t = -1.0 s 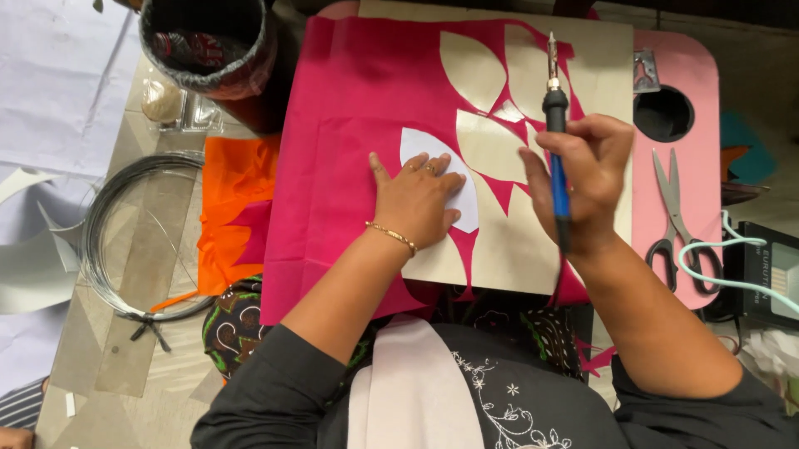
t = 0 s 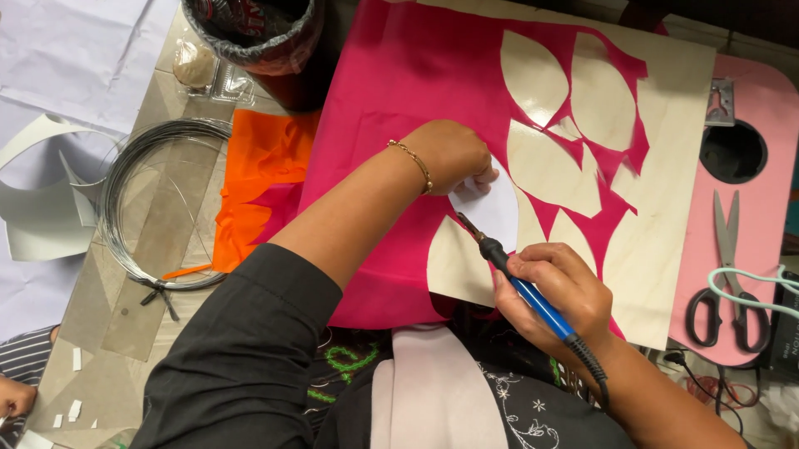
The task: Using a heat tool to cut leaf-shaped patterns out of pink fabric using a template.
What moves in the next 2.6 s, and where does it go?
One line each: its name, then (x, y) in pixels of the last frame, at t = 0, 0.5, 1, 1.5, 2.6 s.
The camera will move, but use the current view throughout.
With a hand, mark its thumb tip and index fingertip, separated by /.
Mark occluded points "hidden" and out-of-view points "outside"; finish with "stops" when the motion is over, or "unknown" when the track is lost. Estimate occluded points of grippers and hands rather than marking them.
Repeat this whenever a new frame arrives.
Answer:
blue-handled soldering iron: (519, 282) (501, 268) (495, 264) (493, 260) (498, 251)
left hand: (460, 190)/(481, 189) (470, 190)/(479, 189) (474, 190)/(480, 190) (479, 189)/(481, 189) (453, 184)/(473, 192)
right hand: (499, 268)/(510, 270) (485, 255)/(496, 258) (479, 250)/(488, 252) (476, 246)/(486, 247) (474, 236)/(489, 239)

